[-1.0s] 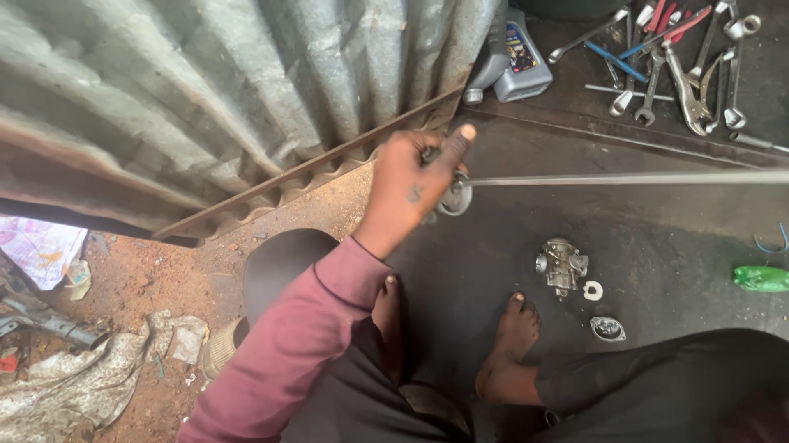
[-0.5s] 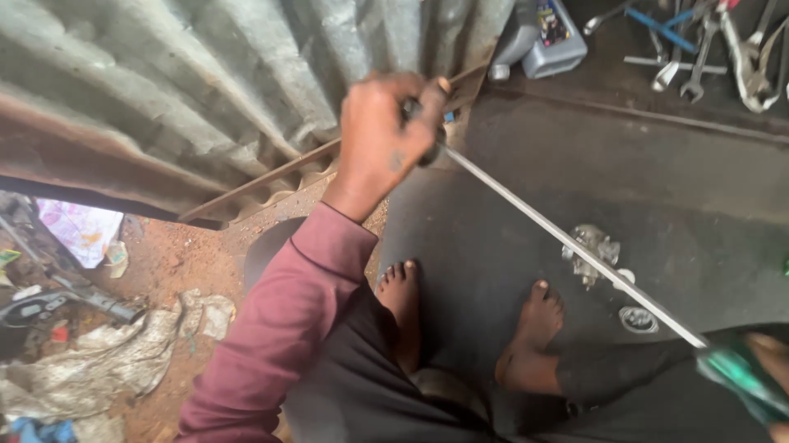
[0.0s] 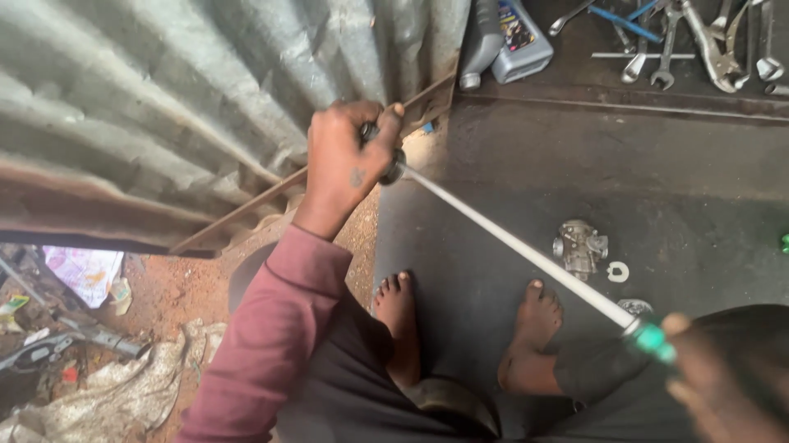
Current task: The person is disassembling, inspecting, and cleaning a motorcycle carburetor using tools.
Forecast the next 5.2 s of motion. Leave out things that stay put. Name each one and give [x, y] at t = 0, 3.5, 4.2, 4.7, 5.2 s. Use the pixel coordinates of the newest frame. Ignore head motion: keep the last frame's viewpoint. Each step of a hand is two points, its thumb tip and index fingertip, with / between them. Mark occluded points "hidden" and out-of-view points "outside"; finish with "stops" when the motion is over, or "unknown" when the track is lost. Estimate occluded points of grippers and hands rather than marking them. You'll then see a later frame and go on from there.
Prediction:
long green-handled screwdriver: [579, 288] [620, 102] [587, 82] [586, 81] [594, 96]
silver carburetor body with round bore: [388, 160] [431, 191] [433, 188] [438, 192] [432, 190]
left hand: [397, 104]/[391, 131] [443, 140]/[444, 168] [442, 136]/[445, 168] [447, 139]/[448, 166] [439, 138]/[444, 169]
right hand: [713, 401]/[715, 358] [677, 71]/[647, 50] [520, 116]/[516, 83] [508, 116]/[519, 103] [517, 131]/[538, 108]

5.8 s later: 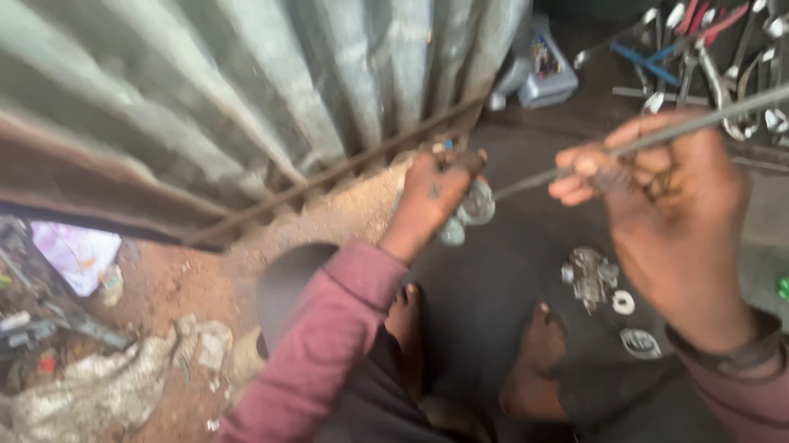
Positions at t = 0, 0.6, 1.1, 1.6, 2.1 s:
long green-handled screwdriver: [684, 128] [689, 118] [716, 98] [714, 67] [694, 41]
silver carburetor body with round bore: [469, 206] [468, 208] [470, 214] [476, 211] [484, 233]
left hand: [480, 157]/[480, 184] [481, 155]/[484, 187] [482, 157]/[484, 189] [487, 159]/[486, 189] [515, 186]/[515, 203]
right hand: [593, 159]/[620, 135] [599, 152]/[632, 126] [593, 160]/[592, 140] [576, 153]/[589, 163] [575, 157]/[629, 125]

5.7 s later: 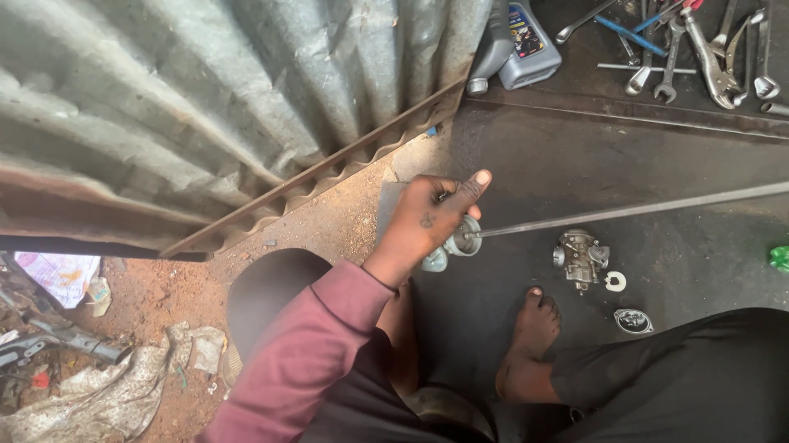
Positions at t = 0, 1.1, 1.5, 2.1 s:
long green-handled screwdriver: hidden hidden [606, 299] [625, 301]
silver carburetor body with round bore: [455, 239] [427, 192] [425, 187] [428, 193]
left hand: [485, 178]/[468, 223] [449, 161]/[439, 168] [446, 152]/[435, 158] [448, 157]/[440, 175]

